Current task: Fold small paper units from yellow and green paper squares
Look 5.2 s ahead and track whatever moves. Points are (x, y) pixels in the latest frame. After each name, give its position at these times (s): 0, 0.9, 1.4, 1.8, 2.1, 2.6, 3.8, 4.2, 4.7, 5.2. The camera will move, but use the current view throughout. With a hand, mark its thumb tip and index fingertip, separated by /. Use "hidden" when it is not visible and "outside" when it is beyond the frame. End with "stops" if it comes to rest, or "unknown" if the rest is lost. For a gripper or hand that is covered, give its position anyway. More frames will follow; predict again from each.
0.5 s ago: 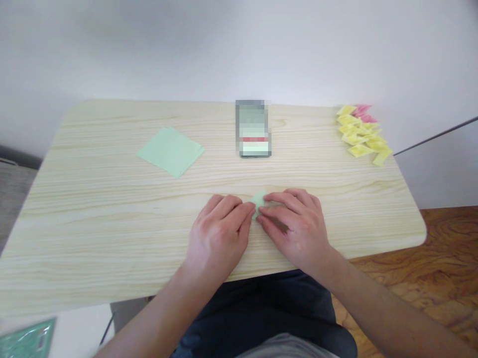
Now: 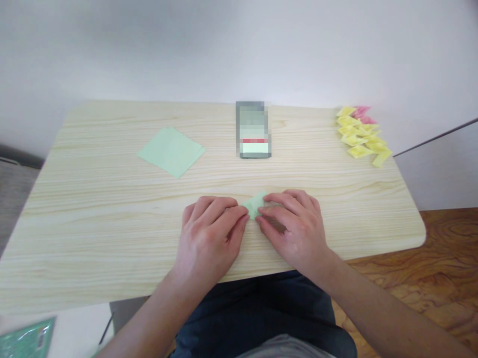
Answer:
folded green origami paper: (255, 206) (250, 205) (249, 208) (252, 210) (251, 213) (251, 210) (260, 194) (247, 158) (248, 165) (251, 171)
left hand: (244, 217)/(248, 214) (244, 214)/(246, 215) (233, 210)/(243, 204) (233, 210)/(247, 206) (233, 210)/(247, 205) (232, 206)/(244, 198) (246, 187)/(251, 177) (232, 152)/(239, 144) (242, 173)/(238, 164) (244, 180)/(243, 169)
right hand: (262, 218)/(261, 214) (265, 225)/(252, 210) (261, 232)/(253, 212) (251, 278)/(252, 215) (253, 281)/(253, 217) (254, 280)/(254, 217) (279, 200)/(271, 196) (256, 160)/(254, 154) (253, 166)/(250, 156) (254, 170)/(250, 163)

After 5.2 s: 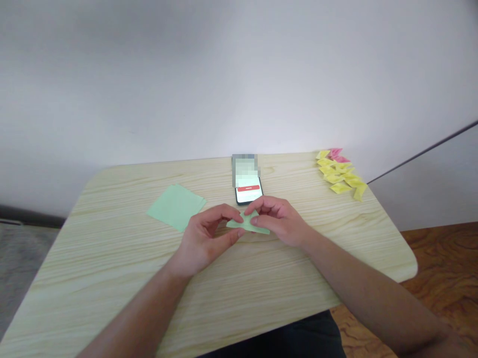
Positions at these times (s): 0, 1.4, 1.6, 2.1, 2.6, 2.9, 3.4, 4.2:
folded green origami paper: (249, 223) (241, 214) (238, 213) (239, 213) (241, 210) (239, 215) (237, 213) (248, 214)
left hand: (244, 233)/(242, 222) (241, 223)/(234, 219) (240, 219)/(231, 219) (237, 219)/(231, 214) (233, 216)/(231, 208) (239, 222)/(233, 204) (239, 220)/(231, 204) (242, 224)/(239, 209)
right hand: (251, 222)/(247, 216) (249, 220)/(249, 219) (248, 227)/(247, 217) (250, 218)/(249, 213) (254, 213)/(253, 206) (252, 219)/(251, 206) (251, 220)/(250, 221) (248, 218)/(250, 225)

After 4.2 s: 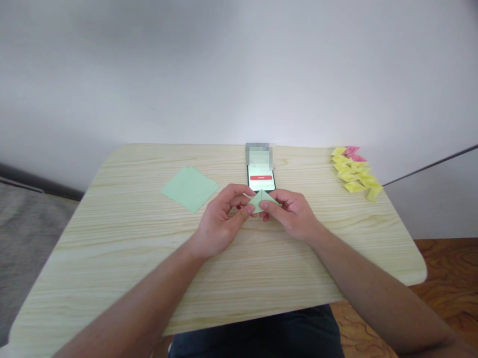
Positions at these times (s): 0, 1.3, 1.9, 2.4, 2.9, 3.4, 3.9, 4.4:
folded green origami paper: (262, 201) (258, 205) (258, 212) (256, 209) stops
left hand: (256, 209)/(253, 196) (253, 207)/(252, 203) (252, 208)/(252, 205) (247, 204)/(248, 204) (249, 205)/(249, 205) (248, 204)/(247, 202) (249, 205)/(248, 204) (254, 205)/(254, 203)
right hand: (262, 204)/(262, 212) (267, 202)/(268, 192) (265, 206)/(266, 204) (268, 205)/(265, 202) (267, 204)/(268, 199) (269, 199)/(268, 204) (267, 203)/(264, 202) (263, 206)/(260, 203)

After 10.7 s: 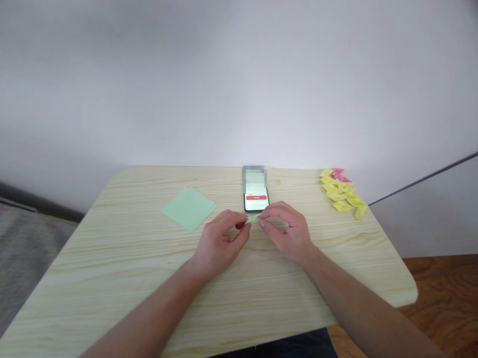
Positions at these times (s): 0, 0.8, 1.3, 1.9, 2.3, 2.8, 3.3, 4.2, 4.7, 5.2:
folded green origami paper: (253, 219) (254, 222) (254, 221) (253, 219) (253, 227) (253, 227) (256, 224) (262, 231) (256, 230) (251, 221)
left hand: (247, 227)/(249, 224) (247, 227)/(250, 227) (247, 227)/(249, 227) (248, 225)/(249, 221) (250, 224)/(251, 218) (251, 223)/(254, 218) (250, 223)/(254, 215) (255, 234)/(258, 222) (252, 227)/(251, 221) (247, 218)/(244, 216)
right hand: (263, 222)/(260, 219) (263, 223)/(262, 222) (264, 223)/(262, 222) (260, 228)/(260, 228) (256, 236)/(253, 232) (257, 236)/(253, 232) (259, 227)/(258, 227) (256, 230)/(259, 223) (256, 228)/(255, 231) (258, 225)/(256, 225)

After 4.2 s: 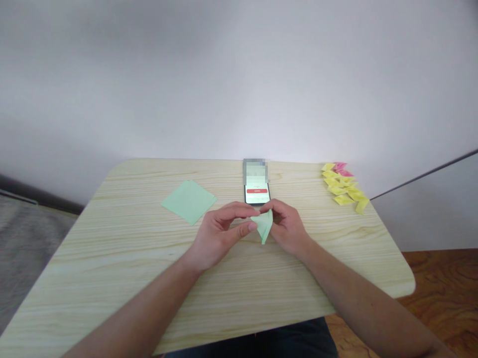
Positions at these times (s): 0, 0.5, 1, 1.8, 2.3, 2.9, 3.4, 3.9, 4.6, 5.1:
folded green origami paper: (263, 224) (257, 222) (252, 214) (253, 220) (257, 213) (254, 216) (255, 214) (255, 217) (255, 219) (255, 224)
left hand: (256, 227)/(259, 215) (253, 219)/(252, 214) (248, 210)/(245, 209) (253, 215)/(251, 211) (256, 225)/(256, 216) (252, 215)/(251, 215) (252, 218)/(249, 215) (252, 219)/(250, 219) (252, 220)/(247, 222) (252, 220)/(247, 227)
right hand: (257, 222)/(260, 216) (257, 221)/(255, 224) (259, 218)/(257, 218) (258, 230)/(257, 205) (260, 221)/(263, 207) (259, 219)/(260, 216) (261, 217)/(261, 213) (262, 216)/(260, 214) (261, 217)/(261, 215) (260, 220)/(262, 222)

